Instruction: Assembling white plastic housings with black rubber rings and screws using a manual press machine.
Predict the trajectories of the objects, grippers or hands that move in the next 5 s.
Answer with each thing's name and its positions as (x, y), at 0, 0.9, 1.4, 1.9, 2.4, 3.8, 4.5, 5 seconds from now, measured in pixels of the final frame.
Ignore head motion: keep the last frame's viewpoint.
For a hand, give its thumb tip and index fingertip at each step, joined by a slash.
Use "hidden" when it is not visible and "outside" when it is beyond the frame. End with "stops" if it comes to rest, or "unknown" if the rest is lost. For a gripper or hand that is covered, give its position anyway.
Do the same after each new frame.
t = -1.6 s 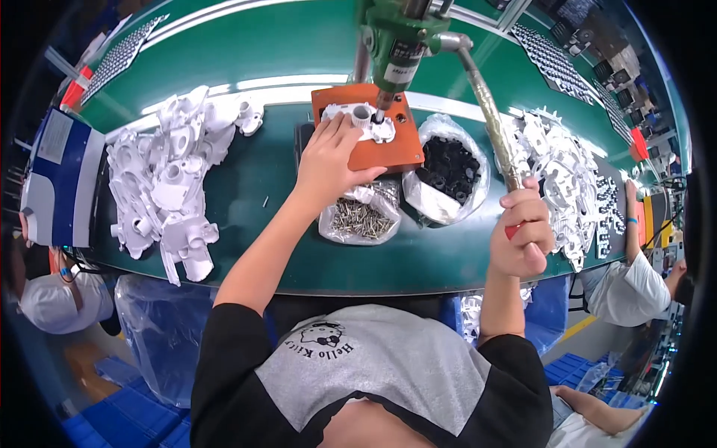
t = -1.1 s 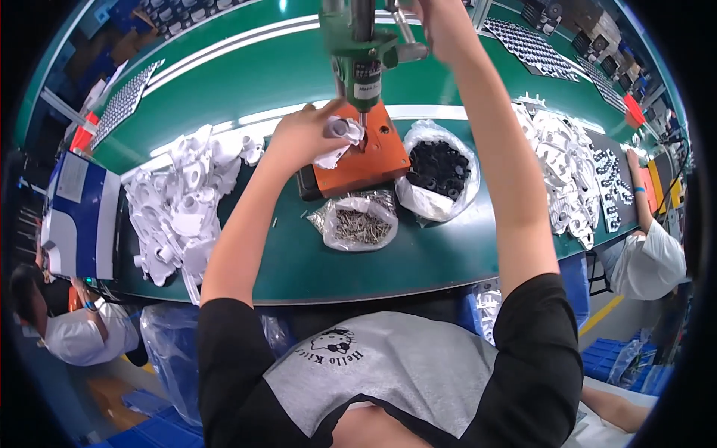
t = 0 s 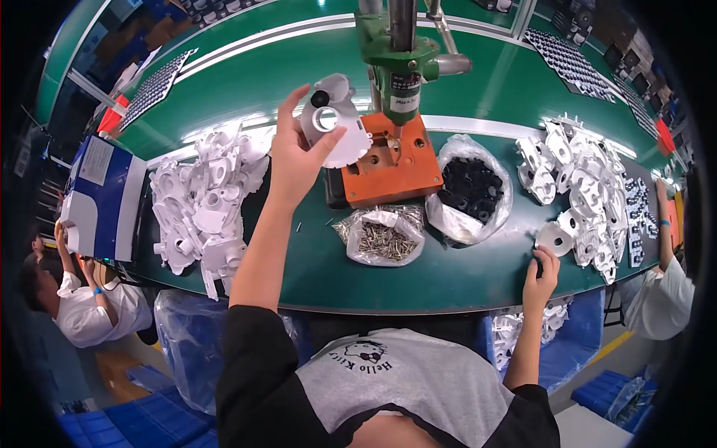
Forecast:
white housing assembly with black ring: (334, 123) (365, 163) (333, 196) (358, 216) (370, 231) (435, 299) (427, 288) (410, 277)
left hand: (340, 128)/(310, 91) (375, 176)/(342, 116) (302, 196)/(366, 176) (340, 204)/(397, 206) (353, 218)/(396, 227) (433, 319)/(414, 254) (430, 301)/(412, 250) (411, 281)/(391, 233)

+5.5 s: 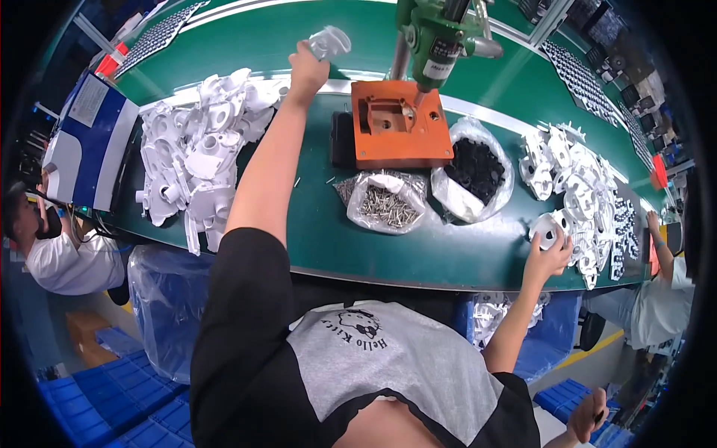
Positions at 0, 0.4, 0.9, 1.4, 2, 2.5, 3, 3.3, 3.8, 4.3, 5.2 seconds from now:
white housing assembly with black ring: (328, 44) (336, 21) stops
white housing half with tube: (278, 95) (293, 99) (345, 140) (424, 200) (424, 211) (423, 228) (416, 165) (410, 112) (396, 116) stops
white housing cover plate: (546, 230) (532, 221) (534, 212) (454, 190) (445, 216) (436, 245) hidden hidden hidden hidden hidden
black rubber ring: hidden hidden hidden hidden hidden hidden hidden hidden (451, 144) (415, 110) (413, 113)
left hand: (320, 61)/(306, 45) (286, 87)/(293, 85) (324, 110)/(342, 116) (414, 230)/(430, 211) (414, 240)/(434, 225) (417, 258)/(434, 235) (393, 181)/(396, 171) (406, 123)/(403, 118) (403, 145)/(393, 127) (410, 156)/(396, 126) (398, 139)/(399, 123)
right hand: (538, 235)/(558, 229) (539, 232)/(546, 234) (535, 218)/(541, 213) (466, 203)/(442, 198) (448, 192)/(431, 188) (446, 204)/(424, 203) (464, 179)/(465, 175) (474, 161)/(478, 160) (456, 142)/(458, 136) (416, 109)/(431, 94) (376, 196)/(377, 189)

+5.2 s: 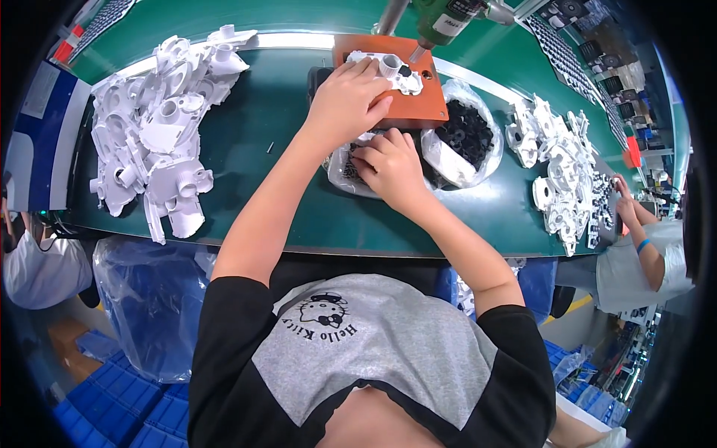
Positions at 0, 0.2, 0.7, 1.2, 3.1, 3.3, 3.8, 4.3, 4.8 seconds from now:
metal press lever: hidden hidden hidden hidden (540, 102) (569, 108) outside outside outside
white housing half with tube: (388, 71) (387, 70) (386, 70) (389, 71) (403, 67) (416, 72) (455, 68) (345, 6) (478, 20)
small metal screw: hidden (394, 137) (411, 67) (414, 66) hidden hidden hidden hidden hidden
white housing cover plate: hidden hidden hidden hidden hidden hidden (576, 224) (562, 209) (557, 210)
left hand: (387, 98)/(388, 81) (388, 104)/(386, 83) (393, 117)/(386, 84) (395, 119)/(388, 85) (392, 118)/(386, 83) (380, 100)/(368, 65) (372, 61)/(371, 29) (302, 23)/(282, 3) (262, 36)/(249, 16)
right hand: (361, 161)/(362, 153) (399, 136)/(399, 133) (414, 67)/(415, 69) (415, 66)/(416, 68) (555, 220)/(539, 221) (581, 216)/(559, 212) outside (543, 204)/(553, 197) (548, 212)/(567, 202)

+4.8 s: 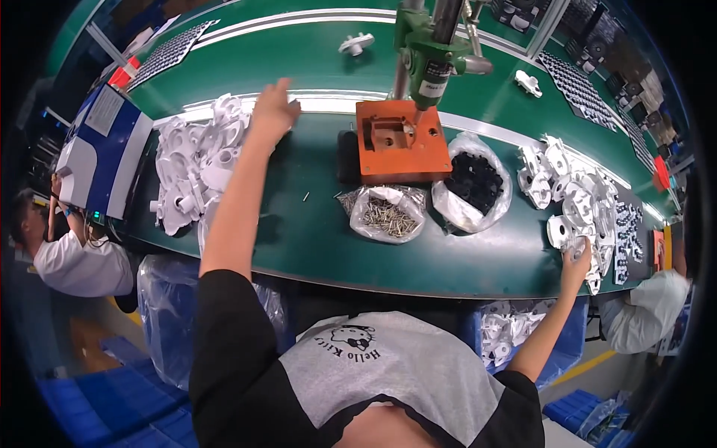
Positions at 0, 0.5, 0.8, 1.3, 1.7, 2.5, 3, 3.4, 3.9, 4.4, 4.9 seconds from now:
white housing half with tube: hidden (275, 121) (336, 75) (392, 194) (411, 226) (409, 126) (401, 126) stops
white housing cover plate: (576, 246) (575, 247) (533, 216) (439, 200) (443, 250) hidden hidden hidden hidden hidden hidden
black rubber ring: hidden hidden hidden hidden hidden hidden hidden (488, 171) (489, 165) (411, 127) (411, 129)
left hand: (299, 102)/(287, 83) (279, 86)/(275, 84) (326, 76)/(336, 81) (411, 208)/(406, 202) (406, 280)/(435, 233) (396, 138)/(409, 122) (394, 144)/(398, 133) (399, 155)/(396, 141) (407, 176)/(402, 141) (408, 178)/(403, 142) (413, 175)/(408, 138)
right hand: (569, 251)/(587, 237) (564, 252)/(590, 242) (510, 232)/(543, 208) (423, 226)/(432, 175) (430, 210)/(397, 212) (474, 170)/(476, 167) (470, 172)/(475, 169) (481, 169)/(484, 167) (484, 162)/(486, 158) (417, 134)/(417, 125) (424, 148)/(423, 136)

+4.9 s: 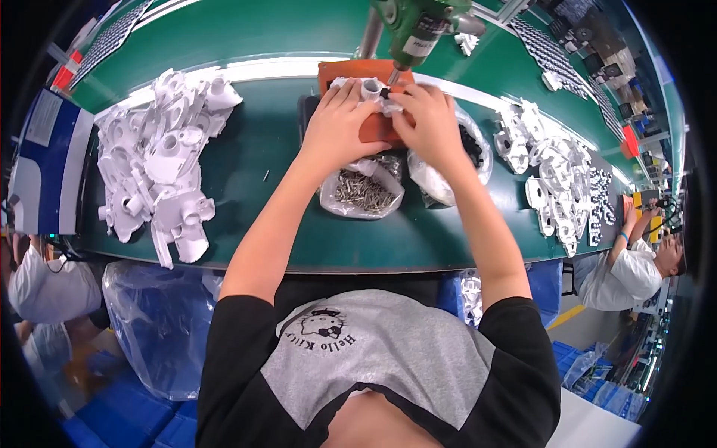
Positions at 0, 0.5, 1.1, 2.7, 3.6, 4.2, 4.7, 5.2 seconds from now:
metal press lever: hidden hidden hidden hidden (522, 15) (502, 4) outside outside
white housing half with tube: (370, 93) (371, 94) (366, 95) (366, 94) (349, 95) (366, 96) (291, 33) (267, 26)
small metal screw: hidden hidden (414, 82) (388, 89) hidden hidden hidden hidden
left hand: (384, 143)/(378, 102) (377, 145)/(369, 105) (380, 146)/(373, 106) (380, 145)/(372, 103) (383, 146)/(373, 107) (361, 106)/(354, 77) (297, 38)/(278, 22) (197, 193)/(172, 159)
right hand: (398, 113)/(397, 100) (351, 191)/(356, 187) (417, 87)/(411, 76) (397, 117)/(390, 91) (620, 40)/(615, 50) outside (510, 130)/(517, 118) (505, 199)/(523, 197)

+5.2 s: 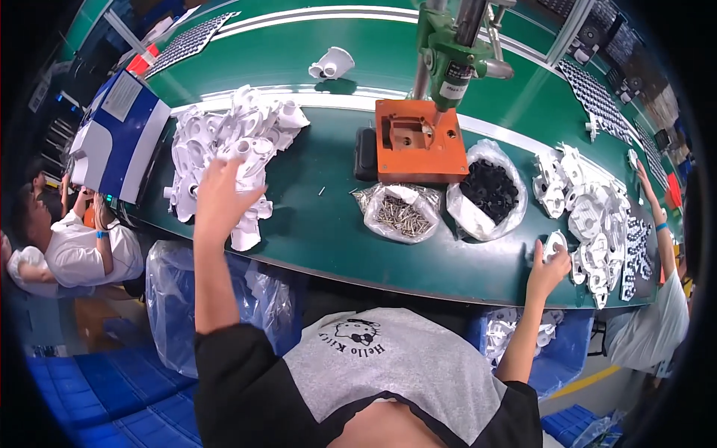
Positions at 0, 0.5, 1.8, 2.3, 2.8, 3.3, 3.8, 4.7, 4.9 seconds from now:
white housing half with tube: (244, 185) (239, 190) (391, 220) (395, 224) (414, 193) (410, 130) (415, 131) stops
white housing cover plate: (552, 246) (554, 252) (413, 234) (413, 237) (420, 190) hidden hidden hidden hidden
black rubber ring: hidden hidden hidden hidden hidden (508, 196) (465, 129) (431, 129) (432, 129)
left hand: (262, 191)/(246, 159) (245, 190)/(217, 170) (380, 204)/(401, 195) (389, 206)/(405, 202) (398, 201)/(394, 192) (403, 144)/(407, 135) (411, 147)/(409, 143) stops
right hand: (540, 243)/(557, 243) (549, 258)/(561, 250) (433, 223)/(425, 203) (429, 226)/(421, 213) (463, 206)/(470, 195) (512, 193)/(515, 182) (469, 133)/(471, 123) (430, 145)/(432, 131) (433, 144)/(434, 132)

